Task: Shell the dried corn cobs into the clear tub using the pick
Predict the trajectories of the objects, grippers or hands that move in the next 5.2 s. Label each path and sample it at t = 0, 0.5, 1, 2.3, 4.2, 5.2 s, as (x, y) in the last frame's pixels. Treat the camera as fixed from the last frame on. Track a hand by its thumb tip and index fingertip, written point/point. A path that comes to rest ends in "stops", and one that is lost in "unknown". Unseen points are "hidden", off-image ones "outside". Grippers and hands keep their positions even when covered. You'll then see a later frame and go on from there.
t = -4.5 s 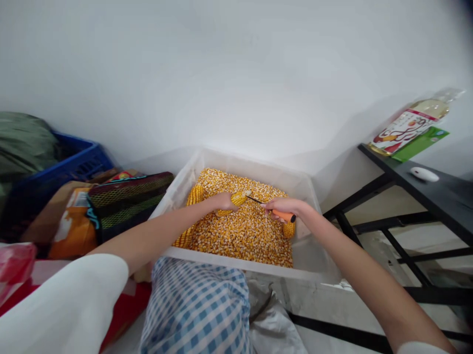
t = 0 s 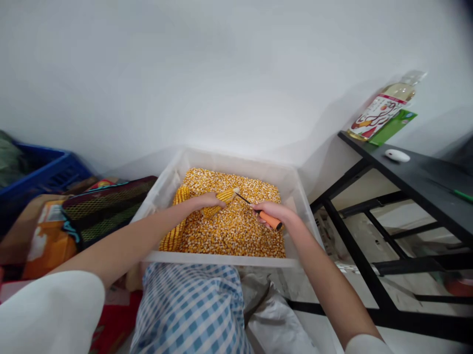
orange-handled pick: (259, 212) (257, 210) (258, 212) (256, 210) (252, 215) (245, 217)
right hand: (251, 206)/(255, 214) (252, 207)/(253, 213) (253, 209)/(256, 215) (249, 206)/(252, 213) (244, 208)/(246, 215) (238, 208)/(238, 216)

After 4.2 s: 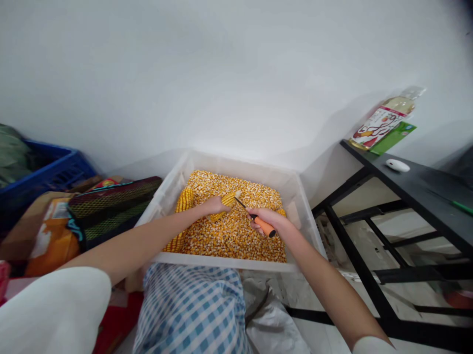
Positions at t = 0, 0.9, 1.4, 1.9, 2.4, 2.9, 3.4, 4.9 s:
orange-handled pick: (255, 218) (248, 221) (244, 219) (240, 218) (252, 220) (257, 219) stops

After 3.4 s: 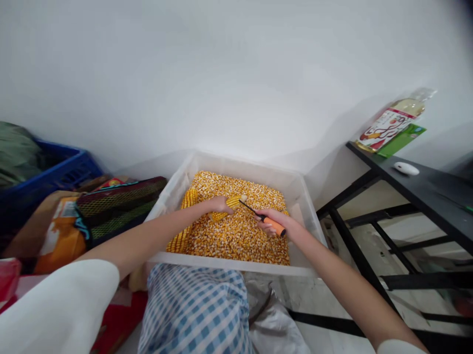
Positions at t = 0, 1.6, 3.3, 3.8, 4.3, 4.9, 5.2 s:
dried yellow corn cob: (228, 204) (228, 205) (229, 202) (230, 203) (229, 203) (228, 204) (237, 195)
orange-handled pick: (262, 218) (263, 218) (257, 221) (250, 219) (242, 219) (253, 214) (266, 198)
left hand: (232, 213)/(230, 206) (233, 211)/(230, 206) (239, 204)/(234, 207) (238, 205)/(232, 206) (238, 205)/(233, 205) (239, 206)/(234, 204) (243, 206)/(241, 194)
right hand: (255, 213)/(259, 220) (256, 214)/(259, 220) (248, 213)/(252, 222) (244, 211)/(242, 219) (239, 211)/(235, 219) (247, 205)/(247, 213) (260, 197)/(263, 189)

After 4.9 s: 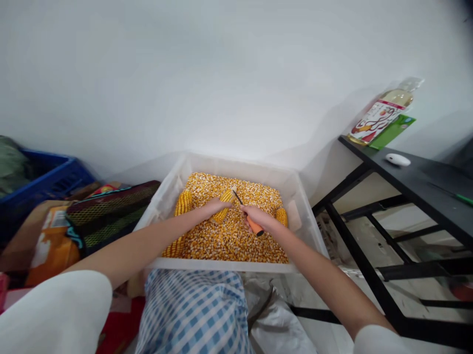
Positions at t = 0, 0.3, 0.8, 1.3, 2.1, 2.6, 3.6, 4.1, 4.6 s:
dried yellow corn cob: (223, 205) (231, 196) (229, 194) (221, 201) (221, 203) stops
orange-handled pick: (248, 213) (261, 197) (267, 188) (274, 176) (243, 158) (236, 156) stops
left hand: (234, 206)/(229, 204) (238, 206)/(235, 194) (239, 197)/(234, 186) (228, 174)/(221, 184) (230, 177)/(221, 189) (230, 180)/(224, 191) (229, 177)/(222, 190) stops
right hand: (241, 205)/(242, 212) (254, 196)/(257, 187) (273, 184)/(262, 182) (267, 173)/(270, 181) (238, 149)/(244, 158) (228, 145)/(235, 152) (232, 148)/(240, 157) stops

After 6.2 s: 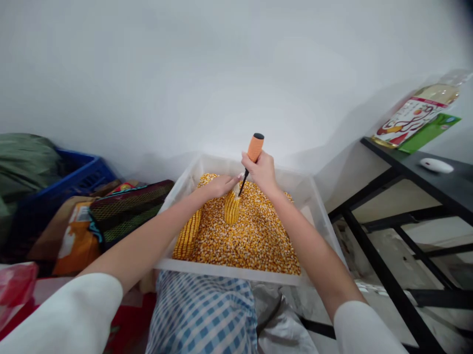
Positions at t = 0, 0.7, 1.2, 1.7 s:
orange-handled pick: (250, 162) (254, 160) (260, 154) (251, 161)

